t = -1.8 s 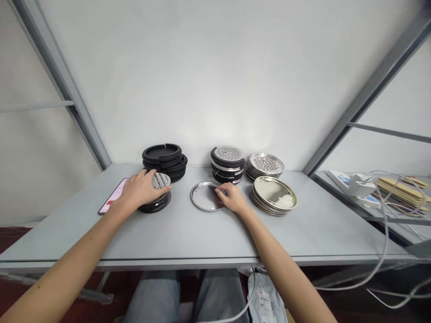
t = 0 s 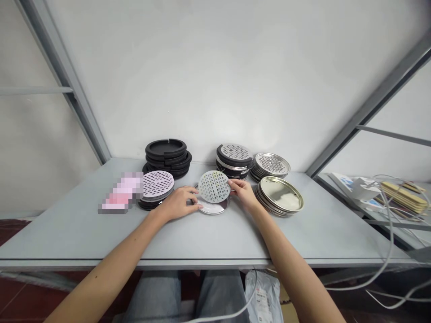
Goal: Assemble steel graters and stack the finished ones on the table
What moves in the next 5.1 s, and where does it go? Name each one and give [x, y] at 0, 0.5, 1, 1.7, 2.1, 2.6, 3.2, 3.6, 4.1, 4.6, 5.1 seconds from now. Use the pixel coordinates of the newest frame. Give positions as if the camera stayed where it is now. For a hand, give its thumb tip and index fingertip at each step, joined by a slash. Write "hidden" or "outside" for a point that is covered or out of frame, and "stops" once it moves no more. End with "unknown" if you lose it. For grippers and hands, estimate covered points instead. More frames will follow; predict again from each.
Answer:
shallow steel base dish: [213, 205] [212, 200] [212, 200] [212, 203] [212, 202] [210, 202] [206, 208] [204, 210] stops
flat perforated steel disc: [214, 187] [212, 197] [212, 198] [211, 200] [212, 200] [210, 199] [206, 206] stops
left hand: [202, 206]/[201, 205] [203, 214]/[203, 190] [204, 214]/[202, 198] [206, 219]/[201, 200] [207, 219]/[198, 206] [209, 218]/[197, 207] [206, 210]/[205, 191] [205, 212]/[208, 195] [206, 212]/[209, 198] [206, 211]/[211, 197] [210, 211]/[212, 199]
right hand: [228, 181]/[224, 182] [224, 187]/[222, 186] [224, 187]/[222, 189] [219, 191]/[216, 191] [226, 182]/[220, 184] [222, 191]/[222, 199] [219, 198]/[216, 203] [215, 201]/[212, 202] [215, 199]/[212, 197] [214, 202]/[210, 197] [215, 200]/[211, 203]

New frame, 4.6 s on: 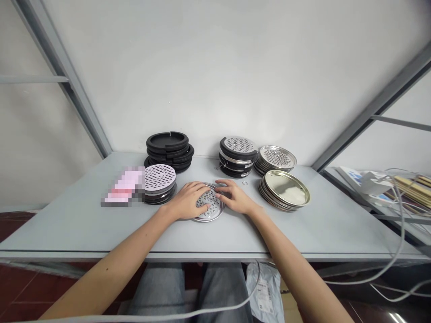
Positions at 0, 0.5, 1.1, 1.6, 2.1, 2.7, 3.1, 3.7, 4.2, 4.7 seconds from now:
shallow steel base dish: [207, 205] [206, 205] [207, 206] [207, 205] [207, 205] [211, 206] [216, 206] stops
flat perforated steel disc: [208, 203] [208, 202] [208, 203] [208, 202] [208, 202] [211, 204] [215, 205] stops
left hand: [209, 205]/[213, 191] [213, 205]/[214, 193] [215, 206]/[213, 194] [217, 209]/[213, 192] [217, 209]/[214, 193] [214, 212]/[214, 188] [213, 224]/[215, 190] [215, 212]/[216, 187] [210, 232]/[216, 188] [212, 231]/[215, 186]
right hand: [216, 196]/[212, 191] [217, 194]/[214, 197] [217, 193]/[217, 200] [217, 193]/[217, 200] [218, 192]/[218, 200] [220, 192]/[220, 198] [221, 189]/[218, 193] [219, 190]/[217, 197] [220, 190]/[218, 195] [217, 195]/[214, 190]

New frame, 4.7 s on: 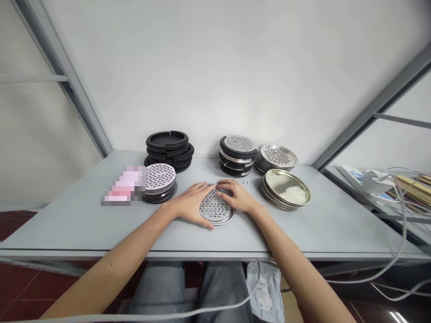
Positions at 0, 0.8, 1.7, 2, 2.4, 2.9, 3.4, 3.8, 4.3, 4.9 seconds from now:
shallow steel base dish: [217, 206] [216, 207] [215, 207] [215, 206] [215, 207] [219, 195] [218, 194] [214, 193] stops
flat perforated steel disc: [216, 205] [216, 206] [214, 205] [214, 205] [215, 206] [219, 193] [219, 193] [214, 190] stops
left hand: [212, 230]/[215, 185] [214, 229]/[217, 187] [212, 229]/[216, 186] [213, 228]/[215, 185] [212, 228]/[216, 184] [208, 204]/[213, 181] [203, 192]/[209, 181] [207, 196]/[206, 179] [208, 199]/[206, 183] [207, 199]/[206, 179]
right hand: [217, 194]/[214, 189] [218, 196]/[213, 191] [221, 187]/[215, 189] [219, 188]/[214, 191] [219, 187]/[215, 192] [228, 180]/[225, 186] [228, 182]/[227, 190] [227, 184]/[225, 187] [233, 180]/[227, 177] [271, 162]/[271, 164]

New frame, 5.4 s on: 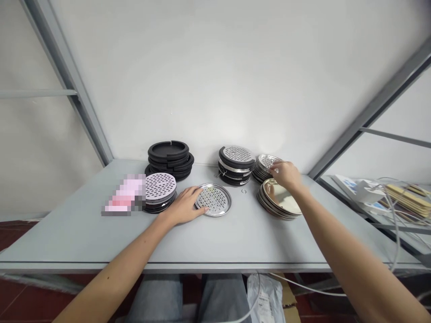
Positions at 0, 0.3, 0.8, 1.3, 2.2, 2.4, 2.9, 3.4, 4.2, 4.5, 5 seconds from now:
shallow steel base dish: [213, 201] [213, 201] [213, 201] [213, 201] [213, 201] [213, 201] [215, 213] hidden hidden hidden hidden
perforated steel grater lid: [271, 163] [270, 163] [270, 163] [272, 159] [229, 170] [220, 178] [219, 191] [215, 195] [214, 198] [214, 199] [215, 192]
right hand: [270, 169]/[268, 171] [276, 167]/[273, 168] [278, 167]/[274, 168] [278, 163]/[275, 165] [254, 165]/[248, 166] [242, 173]/[237, 174] [238, 185]/[235, 186] [233, 189]/[230, 198] [229, 194]/[224, 190] [227, 197]/[223, 192] [228, 198]/[224, 185]

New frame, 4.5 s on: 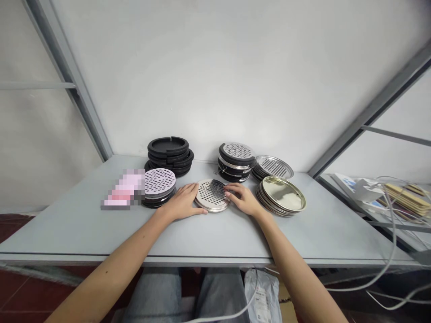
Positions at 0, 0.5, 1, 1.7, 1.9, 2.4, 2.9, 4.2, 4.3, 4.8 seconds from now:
perforated steel grater lid: [213, 195] [214, 188] [216, 188] [218, 186] stops
left hand: [207, 213]/[204, 188] [209, 199]/[203, 187] [206, 200]/[204, 185] [207, 196]/[208, 179] [204, 194]/[210, 184] [203, 192]/[206, 184] [201, 190]/[206, 183] [204, 191]/[208, 183] [203, 189]/[206, 181] [204, 193]/[205, 177]
right hand: [226, 193]/[222, 189] [227, 194]/[224, 182] [231, 190]/[228, 182] [232, 189]/[229, 182] [230, 191]/[226, 183] [235, 187]/[233, 180] [233, 190]/[229, 181] [231, 190]/[230, 180] [229, 190]/[233, 175] [232, 189]/[232, 181]

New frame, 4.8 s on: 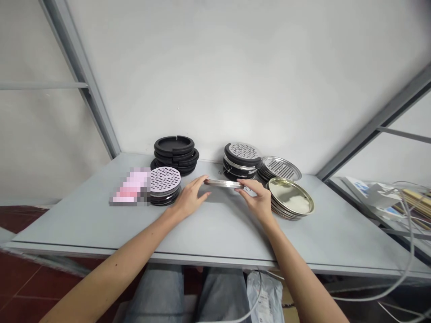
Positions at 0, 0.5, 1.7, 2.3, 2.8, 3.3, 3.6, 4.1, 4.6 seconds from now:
perforated steel grater lid: [224, 183] [224, 186] [225, 186] [223, 188] [223, 197] [228, 195] [236, 197] stops
left hand: [209, 192]/[211, 176] [208, 193]/[216, 185] [213, 197]/[216, 182] [214, 195]/[219, 186] [215, 209]/[220, 202] [218, 217]/[225, 201] [218, 205]/[222, 199] [187, 155]/[184, 147] [190, 155]/[192, 150]
right hand: [238, 189]/[238, 181] [231, 194]/[232, 180] [231, 195]/[233, 188] [229, 197]/[229, 188] [228, 195]/[223, 194] [236, 195]/[230, 195] [241, 189]/[241, 195] [242, 189]/[241, 191] [241, 189]/[239, 191]

